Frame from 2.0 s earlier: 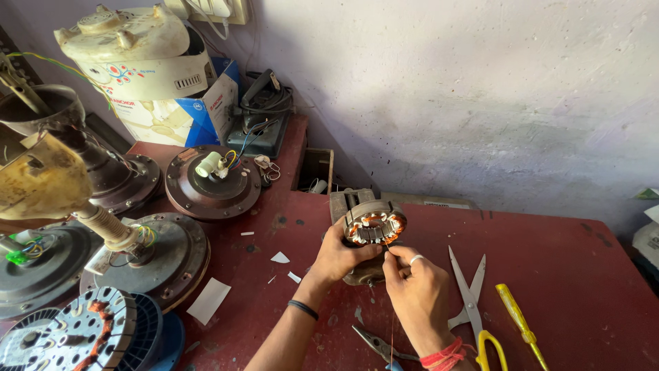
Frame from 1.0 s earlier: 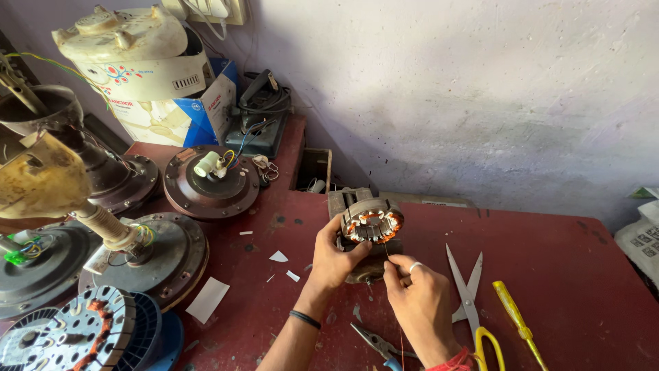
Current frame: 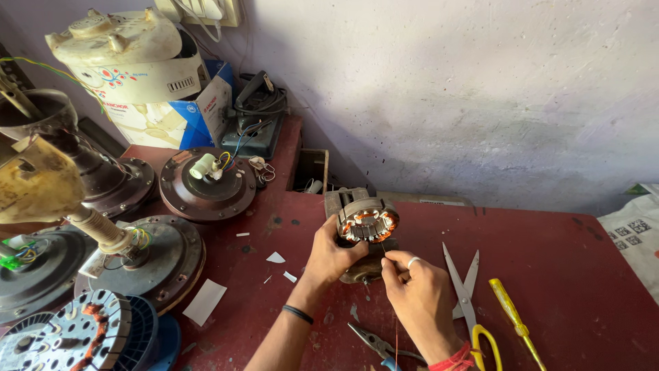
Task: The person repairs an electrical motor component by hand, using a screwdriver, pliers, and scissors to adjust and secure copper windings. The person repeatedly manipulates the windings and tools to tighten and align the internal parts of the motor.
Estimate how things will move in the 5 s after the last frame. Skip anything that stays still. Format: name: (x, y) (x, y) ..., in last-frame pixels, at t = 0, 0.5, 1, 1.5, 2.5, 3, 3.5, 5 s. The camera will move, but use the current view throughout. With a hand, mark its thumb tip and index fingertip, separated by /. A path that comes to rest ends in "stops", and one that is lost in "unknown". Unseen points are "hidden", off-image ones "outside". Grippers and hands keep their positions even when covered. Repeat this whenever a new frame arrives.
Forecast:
thin copper wire strand: (396, 325) (387, 281) (385, 305) (372, 294) (337, 292) (362, 262) (363, 271) (371, 304)
left hand: (365, 245)/(359, 225) (366, 243)/(363, 225) (366, 244)/(364, 224) (362, 253)/(340, 224) (342, 317)/(349, 333) (387, 290)/(391, 292) (381, 298)/(381, 294) (343, 194)/(366, 203)
right hand: (387, 263)/(389, 254) (394, 307)/(393, 298) outside/(405, 367) (401, 324)/(400, 309) (379, 257)/(378, 248) (385, 262)/(383, 261) (381, 258)/(381, 260) (371, 244)/(373, 232)

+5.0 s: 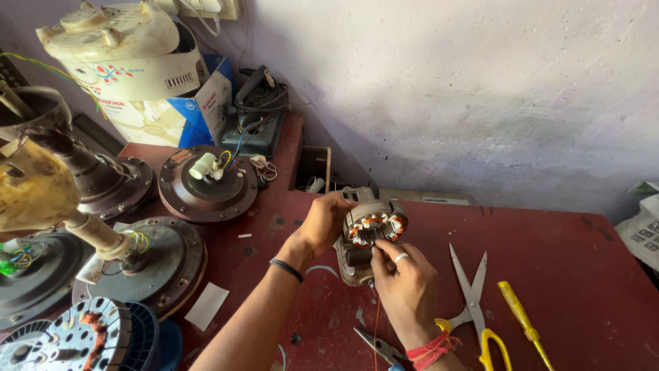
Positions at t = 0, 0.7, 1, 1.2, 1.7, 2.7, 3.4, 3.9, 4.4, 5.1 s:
thin copper wire strand: (377, 314) (374, 309) (373, 311) (372, 311) (370, 310) (387, 318) (380, 312) (380, 313) (384, 314) (399, 310)
left hand: (346, 199)/(370, 208) (341, 200)/(363, 214) (345, 207)/(364, 221) (346, 208)/(364, 219) (339, 210)/(359, 216) (375, 248)/(372, 222) (373, 249)/(368, 223) (376, 250)/(369, 222) (374, 249)/(369, 220) (376, 254)/(369, 224)
right hand: (377, 252)/(379, 240) (374, 253)/(379, 249) (376, 253)/(380, 251) (376, 253)/(381, 252) (371, 256)/(376, 249) (385, 258)/(389, 250) (383, 247)/(389, 246) (385, 250)/(390, 247) (388, 253)/(391, 248) (396, 287)/(401, 276)

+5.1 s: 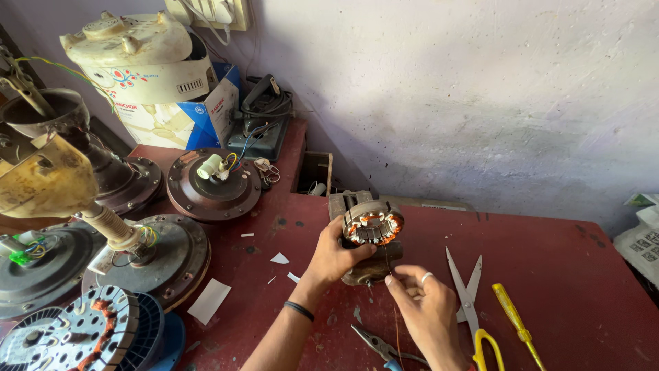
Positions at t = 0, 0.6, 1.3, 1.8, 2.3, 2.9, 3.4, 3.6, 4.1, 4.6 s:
thin copper wire strand: (394, 304) (376, 310) (377, 301) stops
left hand: (372, 250)/(366, 222) (341, 239)/(356, 234) (372, 245)/(367, 225) (367, 245)/(357, 220) (371, 245)/(358, 220) (372, 244)/(365, 224) stops
right hand: (391, 282)/(396, 272) (378, 256)/(379, 244) (395, 243)/(400, 235) (393, 191)/(381, 205) (385, 212)/(385, 228) (385, 244)/(374, 229) (378, 247)/(369, 228) (377, 249)/(369, 230) (381, 243)/(375, 232) (380, 245)/(376, 233)

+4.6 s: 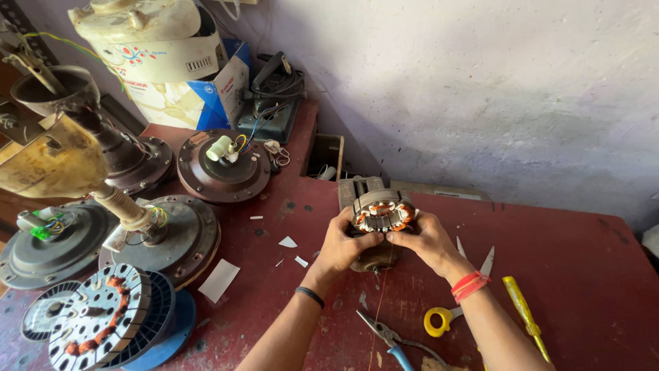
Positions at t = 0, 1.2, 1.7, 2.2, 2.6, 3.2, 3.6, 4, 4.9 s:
yellow-handled screwdriver: (531, 326) (531, 326) (531, 326) (531, 326) (531, 326) (533, 326) (531, 152) (401, 129) (350, 152)
thin copper wire strand: (381, 294) (378, 307) (385, 310) (383, 301) (377, 299) stops
right hand: (391, 237)/(387, 224) (390, 265)/(393, 257) (393, 269)/(393, 263) outside (437, 361)/(433, 341) (539, 349)/(543, 341) (516, 171)/(521, 165) (398, 144)/(407, 132) (352, 171)/(351, 156)

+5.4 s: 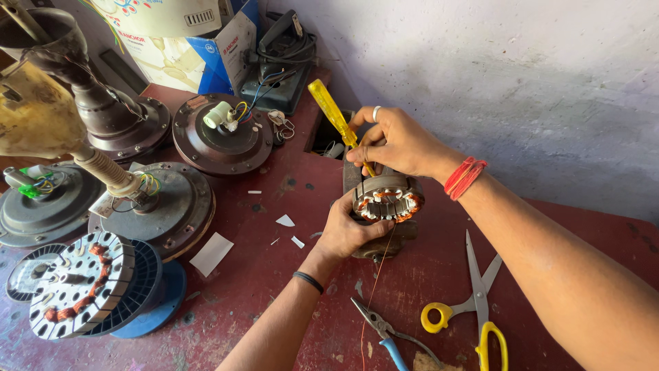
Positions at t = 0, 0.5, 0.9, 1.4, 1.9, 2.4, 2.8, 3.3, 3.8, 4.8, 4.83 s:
yellow-handled screwdriver: (347, 134) (350, 131) (355, 128) (383, 118) (374, 122) (376, 122) (376, 123) (452, 130) (496, 298) (475, 292) (475, 292)
left hand: (392, 224)/(385, 197) (392, 224)/(387, 195) (391, 225)/(386, 195) (390, 224)/(386, 193) (390, 227)/(383, 191) (389, 226)/(384, 192) (389, 227)/(384, 191) (388, 228)/(384, 193) (385, 229)/(385, 193) (379, 227)/(384, 192) (378, 227)/(384, 191)
right hand: (351, 156)/(348, 134) (364, 165)/(356, 148) (365, 159)/(359, 135) (380, 149)/(378, 139) (374, 153)/(373, 142) (374, 152)/(377, 143) (375, 154)/(377, 146) (434, 144)/(435, 144) (492, 314)/(502, 317) (393, 232)/(409, 219) (395, 234)/(411, 219)

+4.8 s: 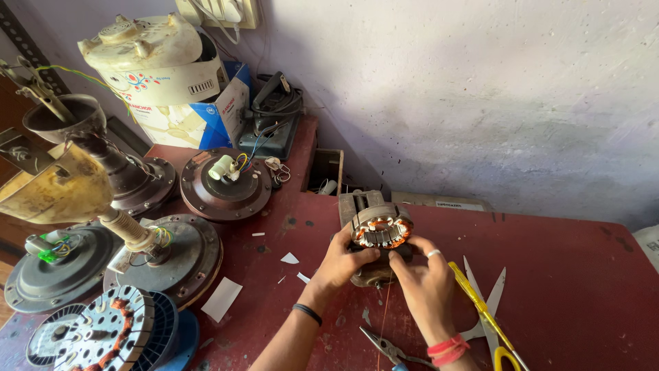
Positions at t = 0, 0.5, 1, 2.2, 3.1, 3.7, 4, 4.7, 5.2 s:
thin copper wire strand: (384, 307) (384, 308) (381, 314) (389, 271) hidden hidden hidden hidden hidden
left hand: (378, 252)/(378, 219) (387, 253)/(382, 226) (387, 256)/(381, 229) (379, 343)/(394, 319) (364, 215)/(369, 219) (371, 217)/(374, 222) (371, 216)/(369, 223) (372, 213)/(367, 223) (375, 211)/(371, 222)
right hand: (394, 258)/(408, 242) (388, 283)/(393, 274) outside outside/(376, 367) (371, 258)/(377, 240) (374, 255)/(378, 242) (373, 255)/(377, 246) stops

